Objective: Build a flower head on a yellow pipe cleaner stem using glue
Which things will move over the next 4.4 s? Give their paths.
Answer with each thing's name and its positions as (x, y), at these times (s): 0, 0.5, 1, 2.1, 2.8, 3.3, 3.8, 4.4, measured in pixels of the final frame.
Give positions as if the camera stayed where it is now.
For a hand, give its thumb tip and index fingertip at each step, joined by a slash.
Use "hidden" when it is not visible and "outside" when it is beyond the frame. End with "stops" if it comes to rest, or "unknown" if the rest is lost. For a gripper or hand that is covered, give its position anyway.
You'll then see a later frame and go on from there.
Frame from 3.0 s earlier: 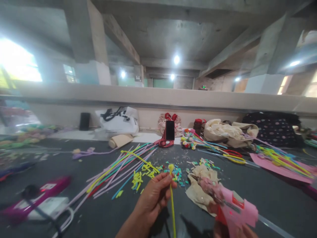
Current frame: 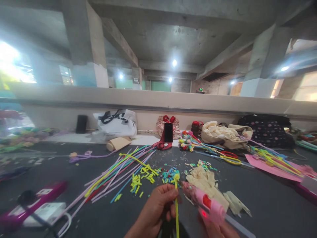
yellow pipe cleaner stem with flower bud: (177, 204) (177, 205) (150, 199) (136, 214) (145, 209) (147, 209) stops
pink hot glue gun: hidden hidden (205, 203) (194, 214) stops
short yellow pipe cleaner piece: hidden hidden hidden hidden (154, 184) (153, 187) (154, 190) (154, 191)
left hand: (180, 189)/(179, 199) (179, 190)/(178, 198) (153, 177)/(152, 181) (145, 183)/(144, 185) (152, 185)/(149, 187) (152, 186)/(150, 192) (154, 189)/(152, 197) (154, 189)/(153, 198)

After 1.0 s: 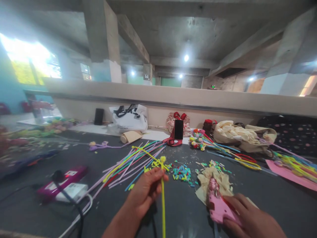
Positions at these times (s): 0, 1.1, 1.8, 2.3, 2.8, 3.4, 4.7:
yellow pipe cleaner stem with flower bud: (163, 193) (148, 205) (157, 202) (159, 202) (160, 203) (161, 201) (161, 214)
pink hot glue gun: (219, 206) (197, 210) stops
short yellow pipe cleaner piece: hidden hidden (166, 179) (165, 182) (166, 185) (167, 186) (177, 200)
left hand: (166, 173)/(164, 176) (157, 177)/(156, 179) (164, 179)/(161, 181) (164, 181)/(162, 186) (167, 184)/(165, 192) (167, 184)/(166, 192) (175, 199)/(171, 205)
right hand: (228, 219)/(221, 204) (175, 177)/(172, 180) (170, 180)/(169, 182) (168, 184)/(166, 186) (166, 186)/(168, 189) (168, 186)/(170, 188) (187, 196)/(186, 201)

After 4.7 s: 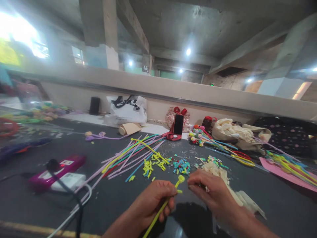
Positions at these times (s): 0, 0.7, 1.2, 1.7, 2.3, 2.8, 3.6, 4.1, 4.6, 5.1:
yellow pipe cleaner stem with flower bud: (164, 205) (164, 213) (165, 217) (165, 219) (165, 218) (164, 210) (164, 212) (164, 197) (164, 194) (158, 195)
short yellow pipe cleaner piece: (180, 192) (189, 190) (190, 196) (190, 199) (189, 196) hidden hidden hidden hidden hidden
left hand: (178, 191)/(174, 196) (181, 202)/(182, 206) (181, 206)/(183, 211) (182, 208)/(184, 213) (182, 205)/(183, 210) (178, 199)/(180, 205) (179, 198)/(179, 206) (176, 179)/(172, 187) (173, 178)/(172, 183) (171, 177)/(167, 187)
right hand: (191, 188)/(190, 192) (194, 188)/(193, 193) (191, 191)/(196, 200) (191, 192)/(198, 202) (192, 189)/(198, 199) (197, 203)/(185, 178) (193, 201)/(184, 181) (173, 197)/(172, 201) (205, 187)/(208, 197) (196, 171)/(192, 175)

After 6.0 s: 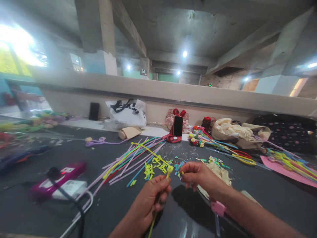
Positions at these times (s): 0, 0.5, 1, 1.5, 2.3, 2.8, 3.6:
yellow pipe cleaner stem with flower bud: (158, 200) (159, 201) (160, 201) (158, 201) (160, 201) (187, 207) (190, 202)
pink hot glue gun: (218, 206) (218, 206) (218, 206) (218, 206) (218, 206) (223, 200) (286, 188)
short yellow pipe cleaner piece: (182, 173) (172, 178) (169, 179) (169, 179) (172, 180) hidden hidden
left hand: (171, 179)/(168, 188) (172, 180)/(169, 183) (170, 181)/(168, 183) (169, 181)/(167, 184) (171, 181)/(168, 184) (205, 183)/(203, 185) (208, 184)/(205, 185)
right hand: (182, 178)/(180, 176) (175, 181)/(174, 180) (171, 183)/(172, 185) (170, 183)/(171, 182) (213, 183)/(208, 184) (238, 221)/(229, 209) (286, 202)/(276, 199)

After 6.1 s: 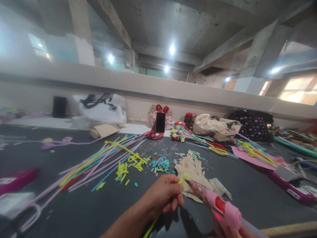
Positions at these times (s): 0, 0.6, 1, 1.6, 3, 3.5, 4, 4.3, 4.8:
yellow pipe cleaner stem with flower bud: (162, 209) (162, 208) (163, 200) (168, 198) (165, 214) (165, 215) stops
short yellow pipe cleaner piece: hidden hidden hidden (184, 183) (190, 192) (190, 194) (190, 195) (190, 196) (191, 199)
left hand: (183, 190)/(182, 193) (184, 189)/(182, 193) (179, 176)/(175, 186) (182, 181)/(179, 193) (185, 209)/(191, 220) (185, 211)/(191, 223) (187, 212)/(193, 225) (186, 212)/(193, 224) (186, 214)/(193, 227)

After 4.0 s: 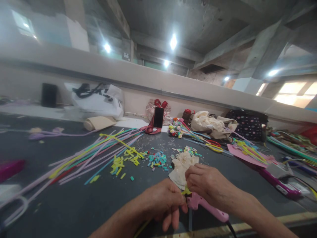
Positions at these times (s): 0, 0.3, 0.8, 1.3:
right hand: (188, 185)/(193, 195) (188, 189)/(192, 196) (187, 190)/(193, 198) (192, 192)/(197, 201)

